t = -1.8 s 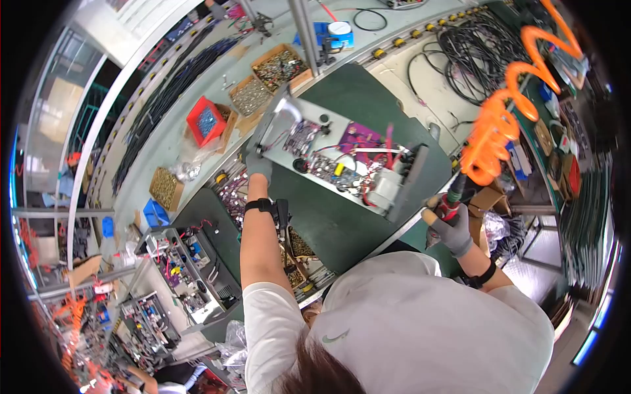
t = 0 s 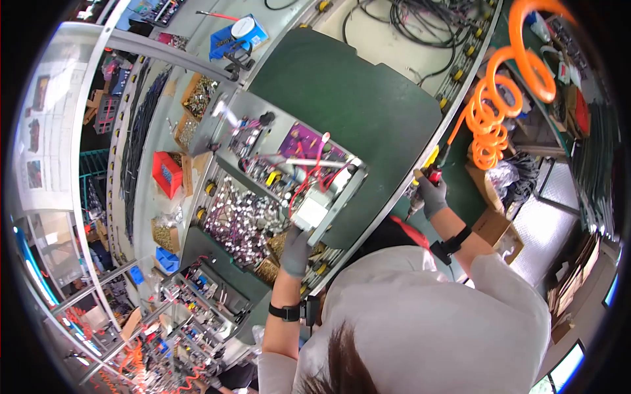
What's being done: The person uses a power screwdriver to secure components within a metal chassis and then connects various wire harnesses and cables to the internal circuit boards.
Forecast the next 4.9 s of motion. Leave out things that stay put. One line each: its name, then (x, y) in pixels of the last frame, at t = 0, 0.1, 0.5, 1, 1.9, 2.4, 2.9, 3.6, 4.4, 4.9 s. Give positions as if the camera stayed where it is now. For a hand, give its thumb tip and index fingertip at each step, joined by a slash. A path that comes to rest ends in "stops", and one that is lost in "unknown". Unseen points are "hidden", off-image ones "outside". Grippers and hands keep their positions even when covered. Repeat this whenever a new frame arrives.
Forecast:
metal chassis with circuit boards: (286, 167) (302, 131) (381, 16) outside stops
metal chassis with circuit boards: (207, 298) (207, 298) (207, 298) (207, 298) (209, 281) (234, 223) (267, 159) (277, 162) (271, 152) (243, 202)
red and black power screwdriver: (427, 185) (434, 184) (440, 195) (379, 198) (356, 240) (382, 239) (415, 222) (425, 193) (414, 196) (414, 196)
green conveyor pallet: (340, 138) (345, 119) (377, 45) (412, 5) stops
green conveyor pallet: (219, 284) (219, 284) (219, 284) (219, 284) (238, 283) (262, 235) (292, 196) (299, 191) (284, 198) (284, 198)
left hand: (316, 234)/(314, 216) (331, 199)/(334, 185) (335, 207)/(330, 185) (255, 318)/(242, 320) (226, 337)/(228, 332) (260, 302)/(257, 293) (298, 249)/(295, 238) (297, 251)/(292, 241) (295, 254)/(293, 246) (211, 271)/(213, 261)
right hand: (417, 171)/(422, 171) (422, 172)/(428, 173) (427, 185)/(435, 185) (369, 193)/(376, 186) (344, 235)/(350, 226) (367, 233)/(377, 223) (406, 222)/(414, 212) (415, 199)/(420, 188) (353, 173)/(351, 161) (261, 295)/(258, 286)

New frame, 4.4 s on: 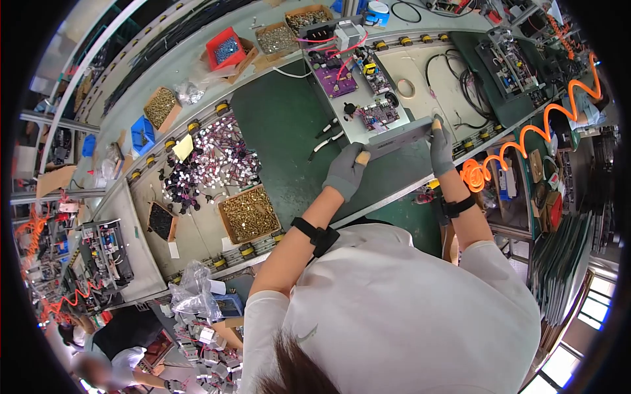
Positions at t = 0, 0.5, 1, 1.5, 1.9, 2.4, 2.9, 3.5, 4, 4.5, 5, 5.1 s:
metal chassis with circuit boards: (360, 87) (305, 106) (285, 118) (308, 153) (315, 154) (310, 153) stops
left hand: (366, 156)/(362, 151) (230, 142)/(234, 137) (234, 169)/(210, 164) (244, 194)/(227, 172) (232, 176)/(227, 153) (239, 124)/(230, 110) (284, 105)/(276, 110) (266, 122)/(260, 119) (273, 121)/(259, 114) (273, 117)/(261, 113) (260, 121)/(258, 109) (261, 120)/(257, 111)
right hand: (434, 126)/(427, 123) (312, 175)/(305, 169) (324, 54)/(330, 52) (380, 149)/(393, 151) (387, 120)/(383, 115) (384, 176)/(382, 169) (379, 82)/(377, 89) (297, 100)/(288, 95) (281, 106)/(275, 99) stops

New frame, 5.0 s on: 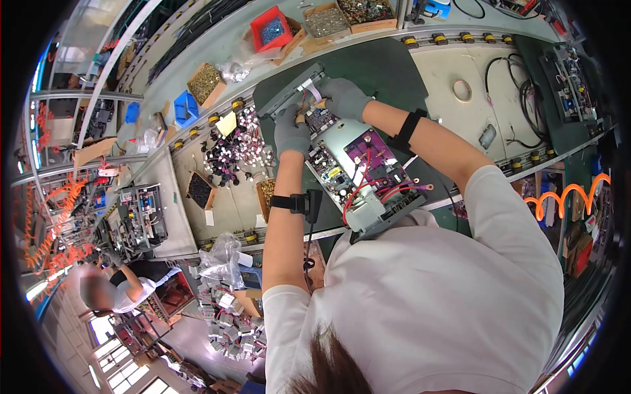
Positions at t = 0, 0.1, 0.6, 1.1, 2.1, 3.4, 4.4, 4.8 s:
metal chassis with circuit boards: (345, 156) (344, 156) (344, 155) (345, 156) (335, 159) (319, 155) (356, 154) (362, 150)
left hand: (299, 118)/(297, 105) (300, 116)/(297, 105) (306, 110)/(301, 108) (311, 108)/(301, 106) (301, 152)/(291, 138) (297, 201)/(294, 193) (291, 117)/(299, 119) (300, 120)/(305, 122)
right hand: (317, 102)/(314, 96) (319, 102)/(317, 97) (321, 106)/(323, 96) (316, 100)/(322, 98) (375, 139)/(372, 123) (351, 186)/(342, 164) (334, 107)/(324, 103) (334, 100)/(325, 97)

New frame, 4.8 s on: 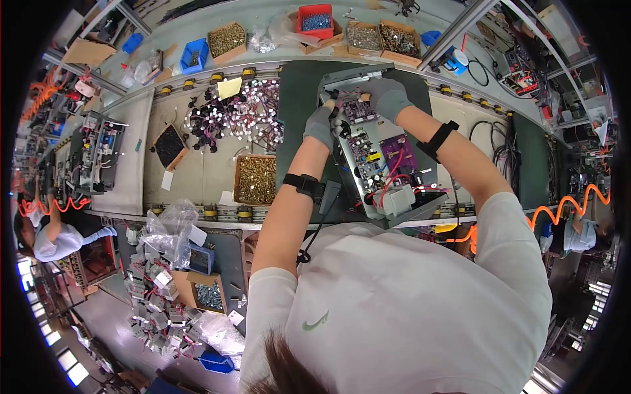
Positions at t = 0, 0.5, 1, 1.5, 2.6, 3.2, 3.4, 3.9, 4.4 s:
metal chassis with circuit boards: (380, 148) (378, 150) (380, 149) (379, 149) (379, 150) (376, 152) (383, 154) (406, 143) (412, 146)
white sleeved cable with connector: hidden hidden hidden hidden (440, 172) (429, 176) (431, 175) (457, 168) (427, 192)
left hand: (330, 102)/(334, 106) (332, 102)/(335, 105) (335, 104)/(336, 106) (338, 105)/(338, 108) (333, 169)/(331, 156) (348, 178)/(348, 168) (360, 176)/(359, 166) (436, 185)/(439, 170) (424, 218)/(431, 187)
right hand: (371, 97)/(362, 92) (368, 94)/(364, 89) (370, 96)/(366, 92) (369, 95)/(371, 88) (426, 167)/(417, 170) (409, 184)/(400, 183) (408, 169)/(408, 164) (448, 156)/(439, 149) (416, 191)/(414, 191)

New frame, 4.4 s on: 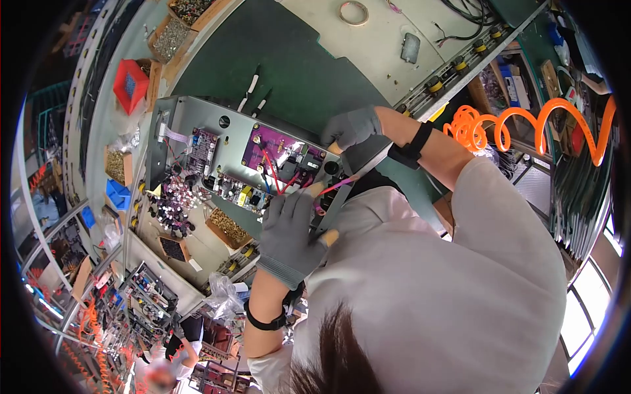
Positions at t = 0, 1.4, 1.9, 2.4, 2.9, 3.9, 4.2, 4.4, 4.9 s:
white sleeved cable with connector: (343, 154) (345, 149) (333, 146) (330, 171) (321, 162) (297, 134) (297, 132) (285, 128) (279, 124)
left hand: (333, 233)/(317, 188) (331, 222)/(318, 191) (329, 222)/(320, 202) (329, 221)/(319, 204) (329, 222)/(318, 202) (274, 240)/(254, 220) (219, 256)/(209, 239) (224, 256)/(214, 241) (233, 260)/(227, 248)
right hand: (337, 150)/(338, 148) (334, 161)/(318, 161) (333, 147)/(322, 144) (339, 169)/(321, 182) (336, 168)/(327, 174) (238, 169)/(240, 163) (231, 183)/(237, 168) (239, 181)/(242, 166) (235, 184)/(241, 170)

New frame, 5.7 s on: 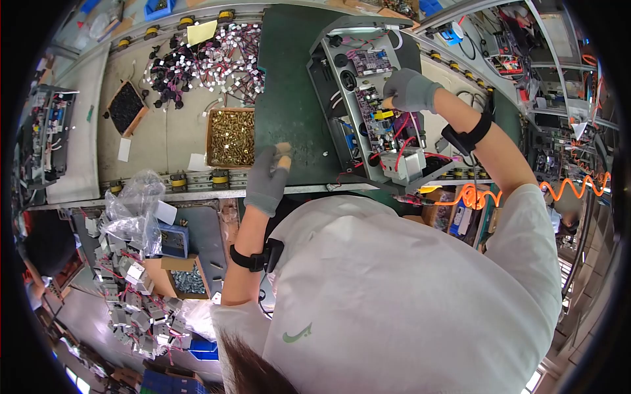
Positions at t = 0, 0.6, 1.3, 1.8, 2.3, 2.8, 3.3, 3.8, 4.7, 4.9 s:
thin wire harness with white plugs: (347, 181) (347, 181) (349, 175) (345, 164) (336, 165) (345, 161) (341, 156) (314, 160) (302, 124) (297, 127)
left hand: (285, 161)/(284, 148) (297, 149)/(297, 135) (341, 170)/(341, 164) (339, 160)/(342, 155) (337, 147)/(329, 154) (339, 159)/(338, 159) (328, 153)/(334, 148) (313, 163)/(317, 147) (313, 134)/(311, 125) (310, 132)/(310, 126)
right hand: (386, 103)/(394, 101) (385, 103)/(388, 94) (409, 117)/(402, 103) (366, 189)/(363, 178) (355, 200)/(354, 182) (348, 158)/(338, 158) (351, 156)/(345, 164) (351, 193)/(349, 193) (403, 121)/(389, 101) (373, 105)/(361, 95)

